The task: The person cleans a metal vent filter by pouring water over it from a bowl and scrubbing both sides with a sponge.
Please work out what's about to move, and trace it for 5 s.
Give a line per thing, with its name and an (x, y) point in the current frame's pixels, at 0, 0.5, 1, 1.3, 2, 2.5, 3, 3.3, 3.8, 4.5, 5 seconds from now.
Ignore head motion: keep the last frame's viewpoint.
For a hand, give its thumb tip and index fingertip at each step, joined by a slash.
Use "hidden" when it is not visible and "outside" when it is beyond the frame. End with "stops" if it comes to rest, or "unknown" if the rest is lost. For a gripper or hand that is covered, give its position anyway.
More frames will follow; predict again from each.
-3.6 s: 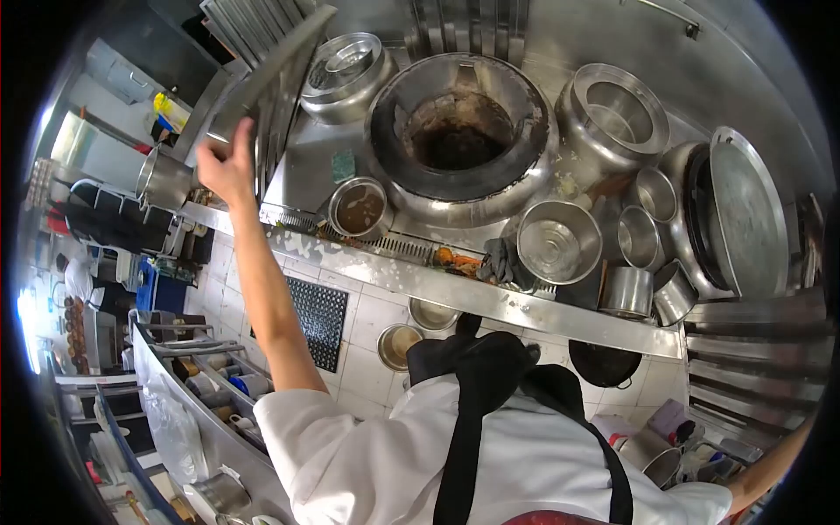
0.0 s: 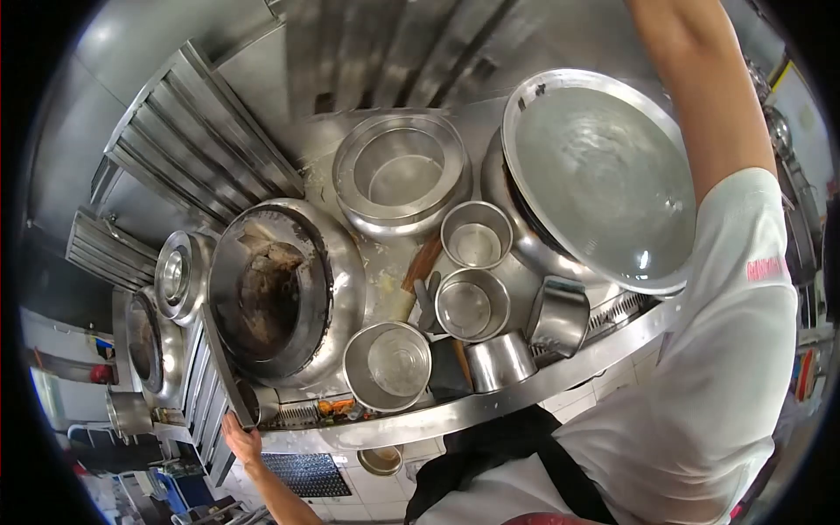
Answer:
steel slatted vent filter: hidden hidden (213, 343) (212, 350) (199, 453) (205, 490) (214, 458) (212, 456) (229, 438) (204, 446) (117, 419)

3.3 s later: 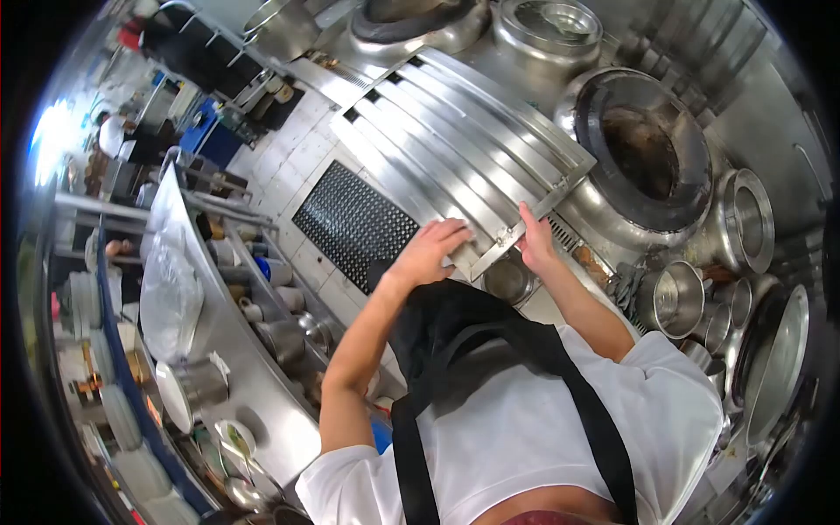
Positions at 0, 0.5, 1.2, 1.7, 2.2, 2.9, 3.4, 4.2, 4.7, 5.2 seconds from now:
steel slatted vent filter: (459, 151) (456, 156) (416, 127) outside outside outside outside outside outside outside
blue-green sponge: hidden hidden hidden (501, 95) (529, 104) (524, 15) (242, 24) (278, 40) (272, 11) outside
left hand: (450, 264)/(468, 231) (340, 112)/(341, 107) (318, 80)/(320, 79) outside outside outside outside outside outside outside
right hand: (522, 206)/(524, 203) (538, 189)/(540, 209) (488, 183)/(486, 207) (456, 64)/(450, 68) (501, 94)/(523, 88) outside (247, 21)/(252, 14) (280, 42)/(286, 41) (272, 14)/(275, 9) outside

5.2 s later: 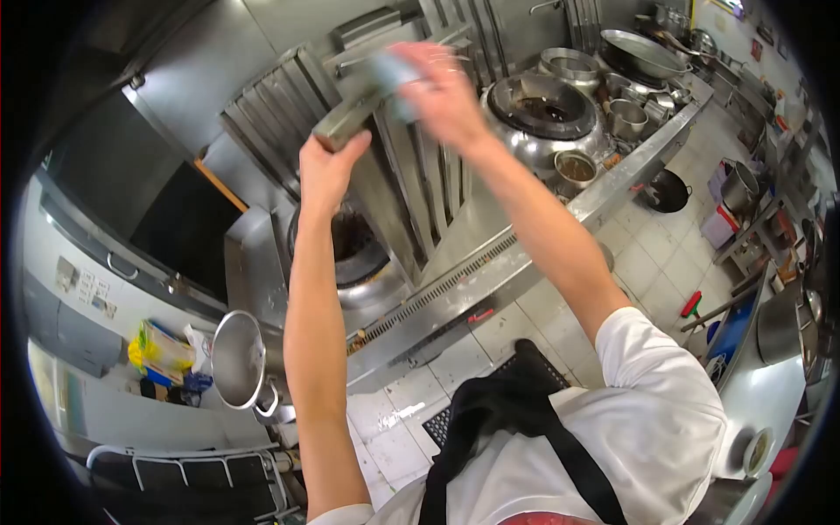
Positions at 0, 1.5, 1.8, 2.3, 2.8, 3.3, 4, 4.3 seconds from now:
steel slatted vent filter: (413, 164) (441, 119) (444, 112) (459, 92) (451, 107) (458, 84) (466, 77) (457, 80)
blue-green sponge: (396, 81) hidden (535, 184) (562, 59) (396, 54) (385, 65) (426, 36) (473, 16)
left hand: (365, 138)/(351, 124) (379, 111)/(363, 106) (379, 119)/(363, 116) (386, 83)/(361, 87) (397, 83)/(377, 82) (408, 79)/(386, 68) (418, 80)/(404, 69) (418, 81)/(404, 70)
right hand: (402, 97)/(397, 65) (523, 67)/(524, 69) (525, 189)/(544, 174) (551, 43)/(550, 28) (406, 58)/(395, 54) (400, 65)/(385, 60) (425, 45)/(426, 43) (459, 21)/(463, 20)

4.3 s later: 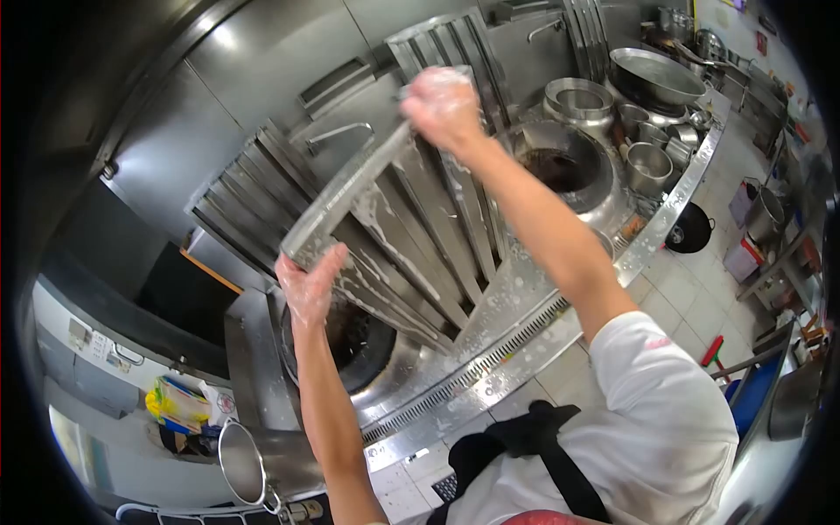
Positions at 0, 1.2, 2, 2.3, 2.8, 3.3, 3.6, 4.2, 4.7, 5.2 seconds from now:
steel slatted vent filter: (400, 230) (395, 223) (428, 209) (452, 195) (439, 225) (450, 223) (445, 225) (441, 238) (436, 276) (447, 288)
blue-green sponge: (428, 92) (393, 105) (414, 117) (362, 179) (422, 133) (500, 75) (488, 65) (408, 157) (372, 196) (334, 250)
left hand: (341, 250)/(322, 229) (346, 234)/(328, 214) (362, 258)/(344, 228) (363, 265)/(342, 231) (376, 283)/(351, 245) (384, 290)/(361, 255) (383, 295)/(357, 259) (385, 294)/(362, 255) (388, 294)/(364, 243) (398, 303)/(374, 254)
right hand: (398, 115)/(407, 112) (373, 128)/(383, 122) (403, 136)/(412, 131) (350, 202)/(360, 196) (409, 154)/(414, 143) (468, 80)/(474, 81) (463, 68)/(476, 68) (395, 178)/(408, 176) (361, 227)/(368, 216) (336, 280)/(348, 264)

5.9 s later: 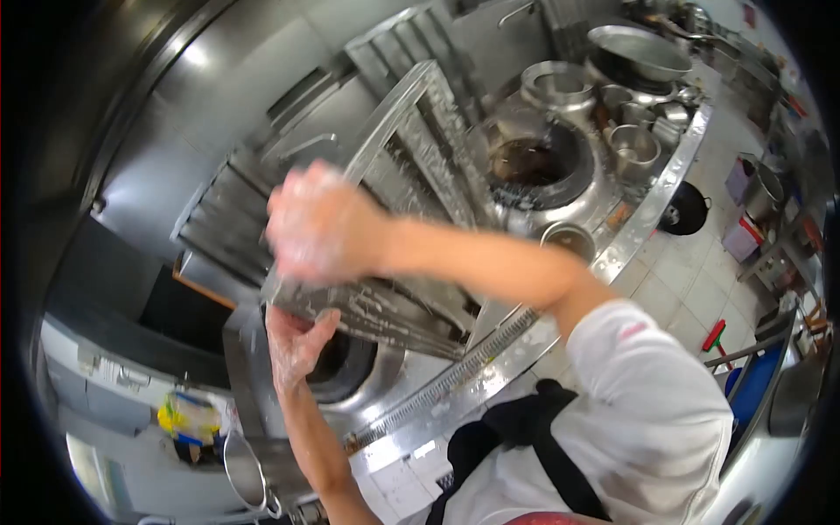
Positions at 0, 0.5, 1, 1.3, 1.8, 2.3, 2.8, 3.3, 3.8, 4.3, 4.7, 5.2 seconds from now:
steel slatted vent filter: (400, 230) (359, 283) (283, 411) (274, 426) (272, 416) (269, 406) (267, 396) (314, 339) (330, 339) (332, 319) (316, 318) (367, 352)
blue-green sponge: (295, 230) (481, 260) (533, 279) (389, 460) (257, 479) (298, 470) (365, 448) (382, 229) (343, 252) (390, 283) (422, 249) (385, 273)
left hand: (335, 316)/(304, 267) (265, 361)/(246, 335) (231, 403)/(207, 381) (224, 397)/(203, 370) (222, 374)/(233, 356) (206, 392)/(207, 368) (207, 410)/(202, 387) (302, 241)/(281, 236) (298, 253)/(278, 256) (309, 252)/(287, 259) (203, 310)/(193, 303) (302, 403)/(290, 395)
right hand: (306, 228)/(318, 222) (477, 244)/(480, 242) (540, 271)/(535, 267) (385, 458)/(381, 444) (256, 487)/(254, 480) (237, 486)/(236, 489) (379, 451)/(362, 434) (404, 239)/(385, 203) (331, 285)/(328, 216) (382, 258)/(369, 264) (419, 268)/(404, 240) (380, 301)/(369, 275)

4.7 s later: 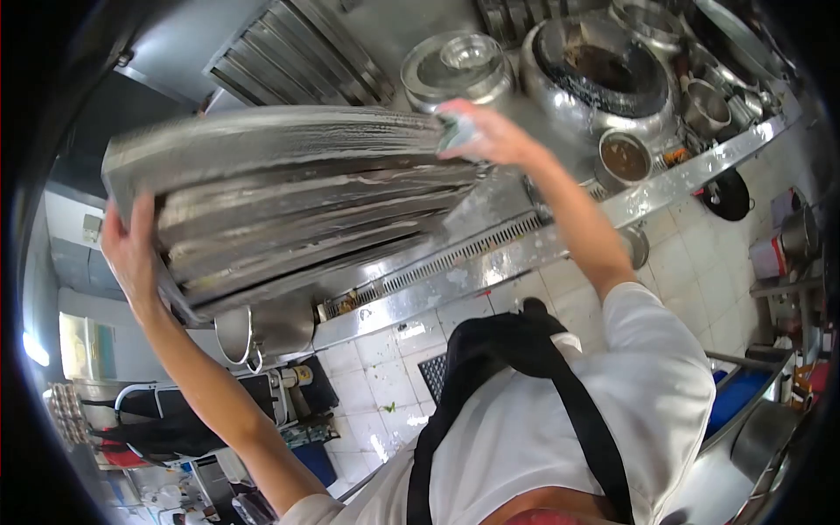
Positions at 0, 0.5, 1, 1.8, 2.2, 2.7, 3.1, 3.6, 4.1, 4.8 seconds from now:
steel slatted vent filter: (295, 203) (360, 243) (389, 219) (424, 181) (407, 169) (275, 189) (280, 189) (281, 169) (331, 179) (394, 192)
blue-green sponge: (457, 134) (400, 155) (443, 99) (525, 98) (461, 30) (289, 37) (214, 94) (384, 65) (131, 201) (281, 239)
left hand: (154, 199)/(149, 188) (278, 290)/(268, 278) (275, 287)/(268, 274) (449, 154)/(405, 141) (412, 87)/(364, 95) (198, 245)/(205, 239) (211, 246)/(213, 232) (305, 57)/(252, 70) (200, 197)/(188, 191) (278, 287)/(275, 275)
right hand: (447, 157)/(436, 118) (385, 189)/(380, 153) (395, 137)/(405, 132) (540, 68)/(524, 82) outside/(461, 5) (234, 55)/(259, 45) (206, 112)/(217, 94) (394, 17)/(383, 40) (122, 217)/(154, 178) (289, 245)/(296, 236)

